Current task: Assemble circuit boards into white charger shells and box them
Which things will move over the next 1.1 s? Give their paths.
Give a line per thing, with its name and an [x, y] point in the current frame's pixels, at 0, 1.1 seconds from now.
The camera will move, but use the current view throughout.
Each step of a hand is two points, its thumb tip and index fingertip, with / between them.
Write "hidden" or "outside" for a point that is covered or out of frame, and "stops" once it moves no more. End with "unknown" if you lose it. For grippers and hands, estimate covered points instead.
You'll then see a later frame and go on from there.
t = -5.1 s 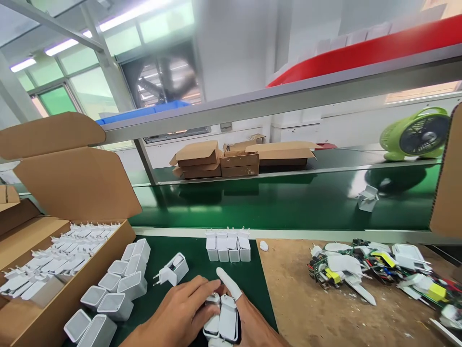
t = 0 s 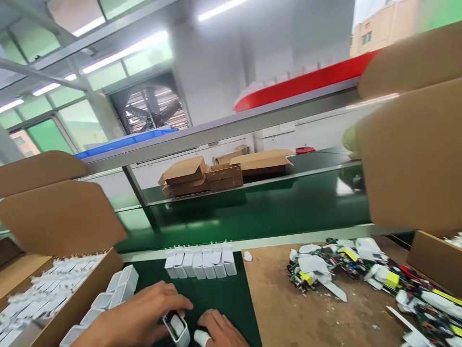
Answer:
left hand: [157, 335]/[193, 310] [175, 340]/[183, 328]
right hand: [207, 340]/[196, 331] outside/[173, 296]

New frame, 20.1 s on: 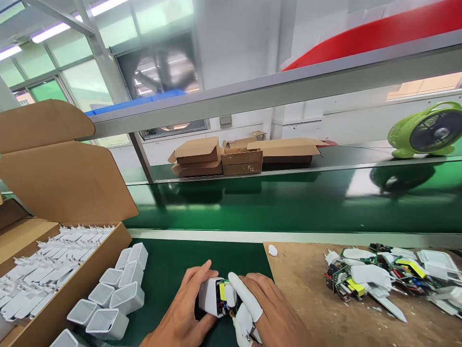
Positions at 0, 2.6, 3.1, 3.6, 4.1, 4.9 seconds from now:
white charger with circuit board: [217, 296] [220, 302] [229, 300] [230, 295] [231, 291] [233, 297]
left hand: [207, 306]/[211, 263] [210, 294]/[212, 285] [227, 286]/[221, 289] [191, 273]/[199, 259] [205, 292]/[214, 271] [230, 318]/[217, 272]
right hand: [257, 323]/[231, 288] [249, 319]/[224, 299] [260, 338]/[225, 299] unknown

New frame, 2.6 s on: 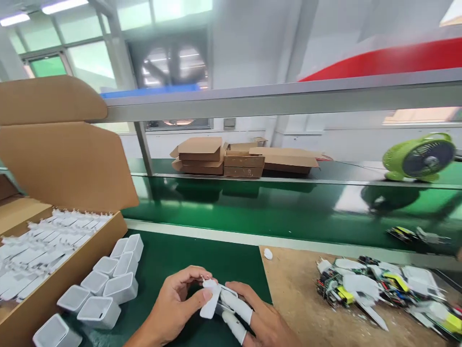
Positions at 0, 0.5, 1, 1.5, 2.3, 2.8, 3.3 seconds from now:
white charger with circuit board: [218, 300] [225, 298] [226, 294] [227, 290] [231, 296] [229, 297] [229, 289]
left hand: [210, 292]/[211, 283] [226, 285]/[218, 287] [190, 269]/[199, 256] [205, 289]/[215, 269] [226, 316]/[217, 271] [225, 314]/[214, 268] [228, 320]/[221, 271]
right hand: [243, 318]/[221, 297] [251, 337]/[220, 297] unknown

